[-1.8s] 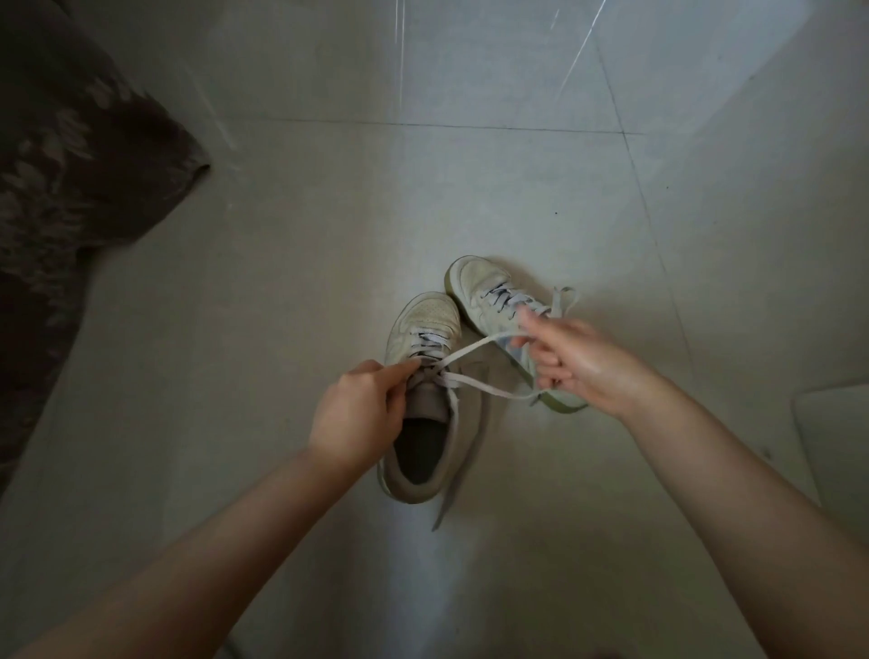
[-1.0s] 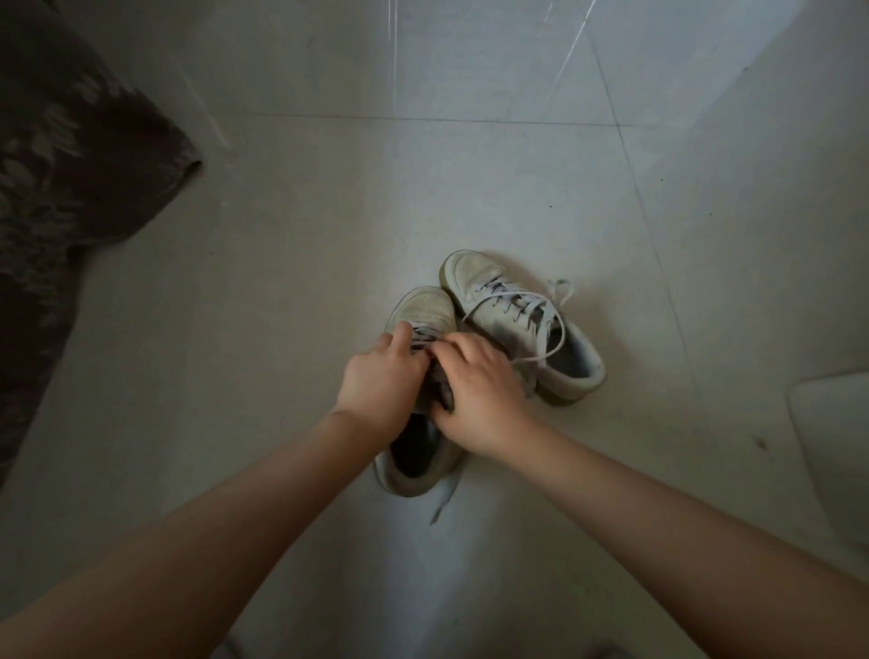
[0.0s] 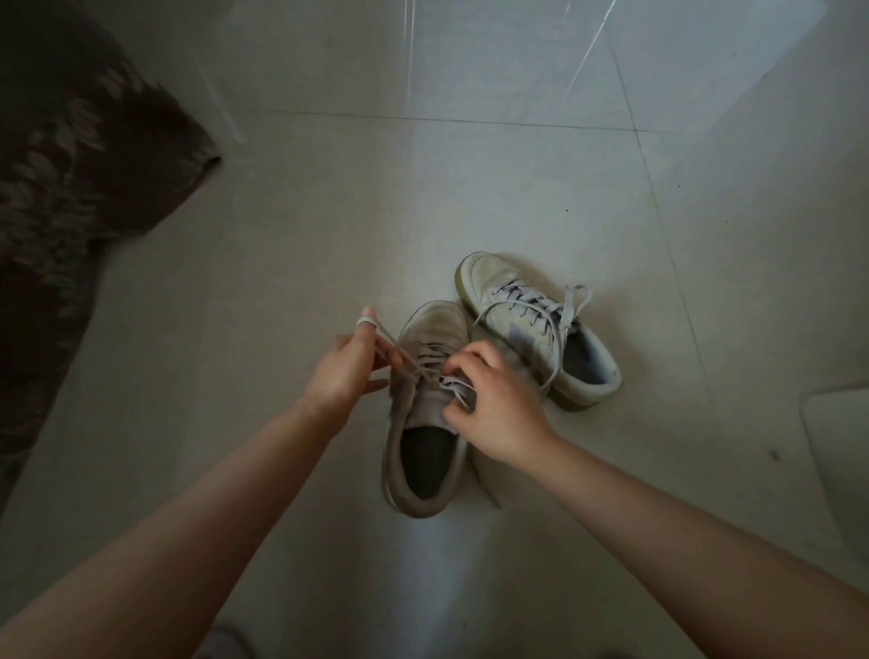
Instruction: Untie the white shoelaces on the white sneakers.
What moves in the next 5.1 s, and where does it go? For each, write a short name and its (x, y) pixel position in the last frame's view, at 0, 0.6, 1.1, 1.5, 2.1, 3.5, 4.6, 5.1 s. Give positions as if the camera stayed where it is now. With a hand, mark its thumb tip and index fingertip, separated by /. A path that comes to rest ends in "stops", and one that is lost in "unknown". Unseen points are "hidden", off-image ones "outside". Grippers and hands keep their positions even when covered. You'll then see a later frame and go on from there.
white sneaker: (429, 406) (430, 408) (430, 407) (430, 408) (431, 408) (421, 426) (425, 420) (426, 419)
white shoelace: (413, 361) (408, 363) (437, 368) (432, 368) (436, 370) (440, 386) (459, 361) (441, 371)
left hand: (370, 305)/(399, 354) (372, 306)/(379, 323) (424, 376)/(423, 382) (421, 370)/(418, 360) (420, 380)/(421, 375) (440, 420)/(408, 407) (432, 403)/(407, 394) (437, 401)/(415, 383)
right hand: (447, 402)/(445, 371) (447, 402)/(445, 368) (445, 401)/(450, 368) (447, 402)/(446, 370) (448, 403)/(450, 369) (446, 378)/(441, 383) (488, 306)/(483, 332) (424, 374)/(411, 370)

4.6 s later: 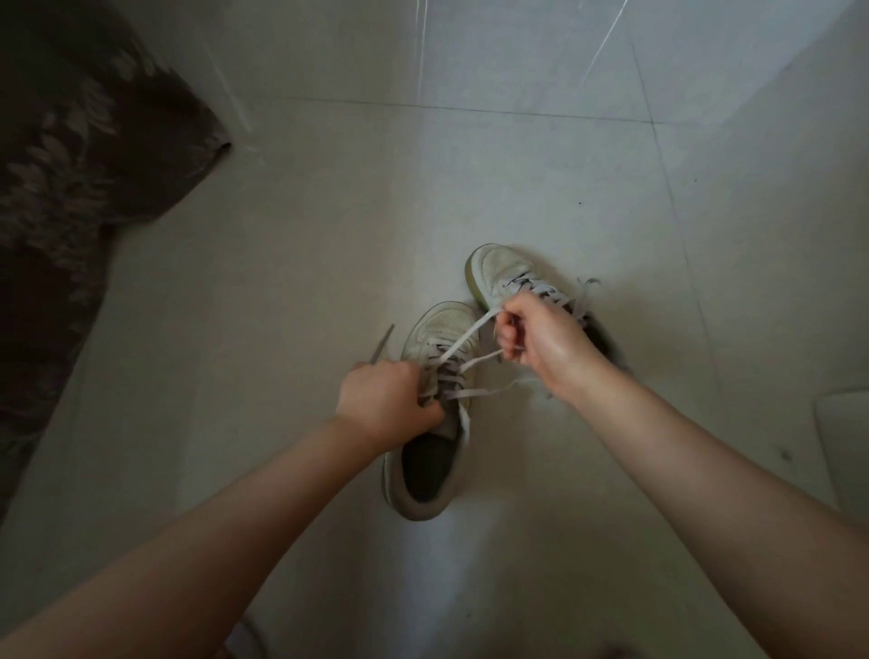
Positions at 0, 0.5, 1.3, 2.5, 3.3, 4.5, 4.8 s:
white shoelace: (468, 351) (450, 361) (447, 362) (459, 354) (472, 360) (461, 355) (457, 354)
left hand: (441, 392)/(415, 383) (445, 390)/(423, 372) (443, 389)/(419, 382) (435, 382)/(414, 384) (474, 403)/(457, 388) (474, 395)/(445, 412) (460, 396)/(438, 420)
right hand: (499, 296)/(494, 322) (433, 364)/(419, 359) (448, 373)/(438, 363) (479, 330)/(468, 301) (482, 390)/(480, 393) (465, 381)/(471, 384) (463, 380)/(461, 381)

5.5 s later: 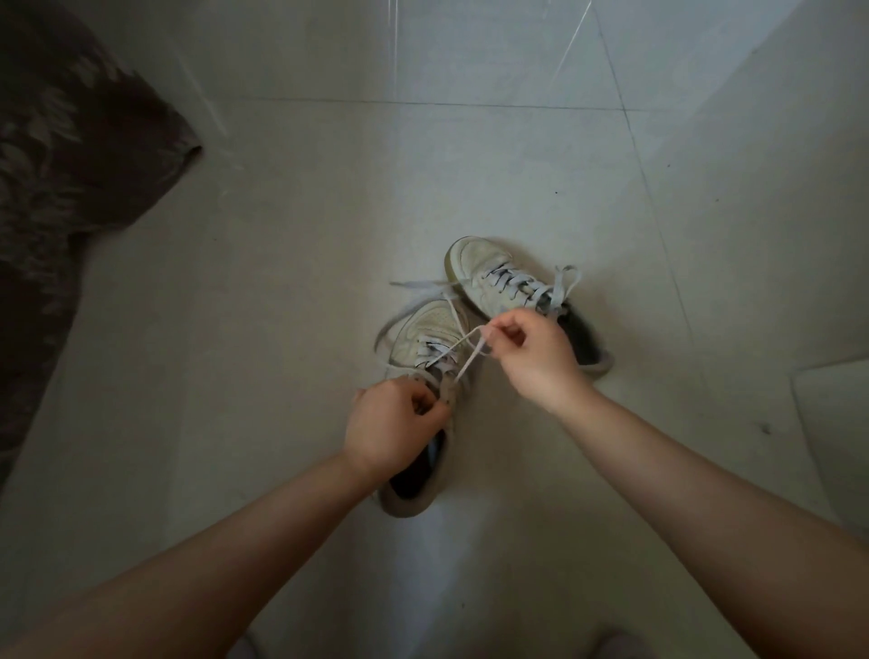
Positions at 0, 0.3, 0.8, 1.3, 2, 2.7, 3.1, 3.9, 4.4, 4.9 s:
white shoelace: (455, 345) (448, 349) (453, 341) (459, 341) (453, 345) (459, 349) (427, 353) (430, 359) (430, 352) (457, 341)
left hand: (442, 398)/(432, 416) (445, 398)/(433, 417) (440, 399)/(435, 419) (440, 400)/(434, 416) (446, 395)/(441, 413) (414, 354)/(412, 353) (410, 359)/(409, 358) (423, 397)/(399, 374) (430, 409)/(394, 404) (435, 389)/(403, 386)
right hand: (481, 326)/(480, 333) (445, 378)/(458, 376) (456, 366)/(464, 374) (470, 334)/(475, 352) (439, 372)/(450, 373) (470, 411)/(497, 419) (417, 349)/(415, 342) (418, 360)/(417, 354) (415, 360)/(428, 364) (472, 302)/(456, 321)

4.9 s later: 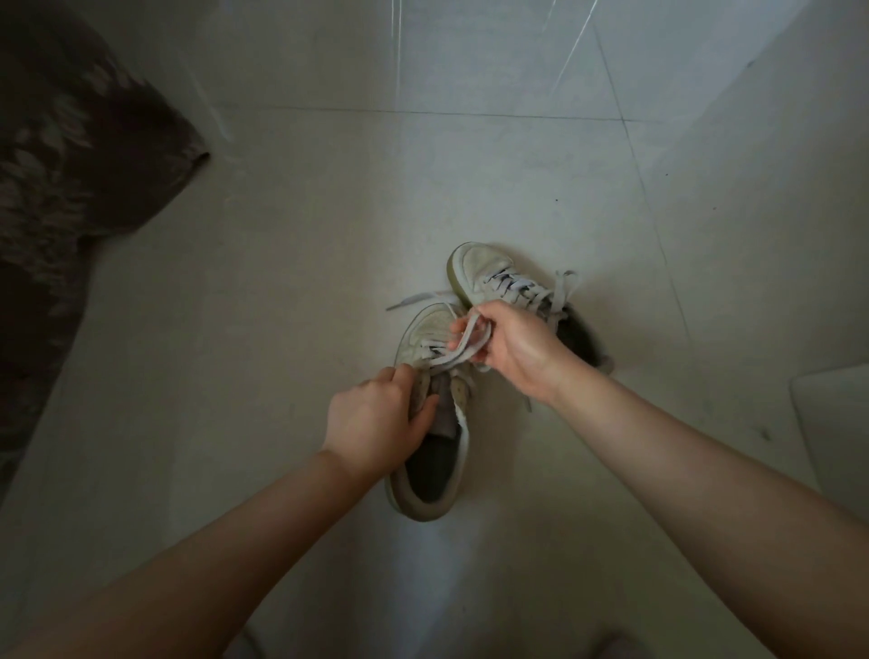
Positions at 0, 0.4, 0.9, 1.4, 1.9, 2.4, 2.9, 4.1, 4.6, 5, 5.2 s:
white shoelace: (459, 344) (438, 358) (448, 349) (458, 345) (444, 364) (479, 334) (464, 358) (457, 363) (458, 368) (459, 367) (458, 359)
left hand: (437, 392)/(405, 388) (439, 387)/(405, 386) (436, 387)/(408, 387) (434, 379)/(413, 384) (440, 381)/(419, 384) (431, 381)/(412, 390) (441, 398)/(437, 391) (447, 381)/(438, 379) (458, 412)/(440, 432) stops
right hand: (473, 306)/(458, 324) (431, 358)/(438, 357) (441, 324)/(447, 343) (444, 306)/(434, 317) (440, 364)/(441, 352) (483, 269)/(474, 279) (466, 395)/(465, 380) (455, 385)/(458, 384) (462, 371)/(462, 379) (459, 382)/(464, 386) (451, 350)/(453, 364)

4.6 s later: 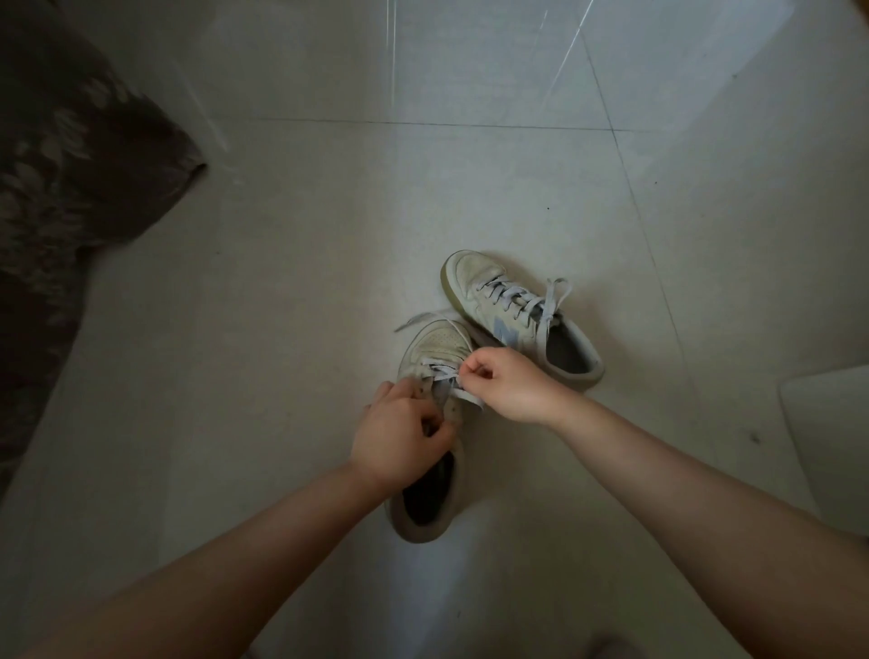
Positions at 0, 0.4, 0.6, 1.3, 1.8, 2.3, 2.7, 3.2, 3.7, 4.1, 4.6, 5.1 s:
white shoelace: (452, 374) (453, 372) (452, 364) (460, 357) (465, 348) (458, 350) (463, 352) (454, 356) (462, 350) (483, 338) (490, 334) (463, 355)
left hand: (452, 417)/(435, 436) (450, 417)/(435, 434) (453, 420)/(438, 434) (446, 413)/(426, 432) (443, 409)/(428, 427) (443, 410)/(428, 429) (445, 407)/(427, 428) (445, 408)/(428, 427) (446, 407)/(434, 426) (444, 405)/(431, 423) (450, 405)/(435, 420) (436, 379)/(407, 365)
right hand: (456, 377)/(456, 384) (453, 387)/(458, 391) (444, 356)/(447, 369) (475, 334)/(474, 340) (483, 333)/(484, 320) (442, 371)/(457, 382) (478, 340)/(485, 351) (444, 368)/(455, 377) (444, 372)/(453, 373) (495, 308)/(496, 317) (515, 304)/(510, 312) (441, 384)/(488, 405)

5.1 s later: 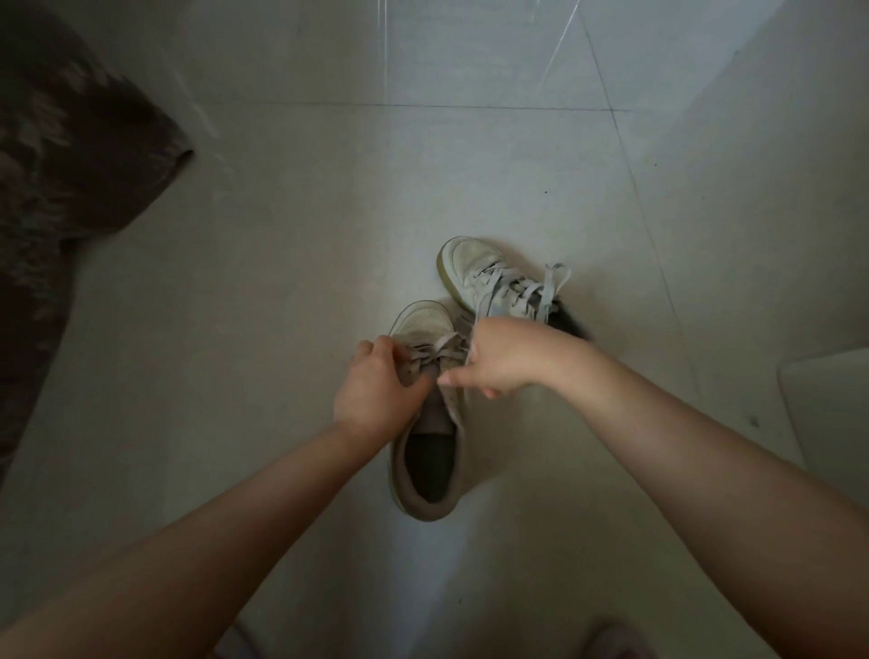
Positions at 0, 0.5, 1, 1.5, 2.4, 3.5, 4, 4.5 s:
white shoelace: (459, 342) (423, 352) (433, 345) (442, 336) (426, 351) (430, 358) (431, 358) (443, 338)
left hand: (432, 368)/(402, 354) (426, 377)/(399, 360) (430, 380)/(396, 372) (428, 377)/(392, 370) (429, 381)/(397, 367) (432, 385)/(397, 375) stops
right hand: (437, 373)/(486, 393) (420, 346)/(415, 336) (431, 335)/(437, 333) (450, 301)/(444, 308) (403, 339)/(396, 331) (448, 371)/(428, 359) (429, 360)/(405, 351) (467, 309)/(458, 298)

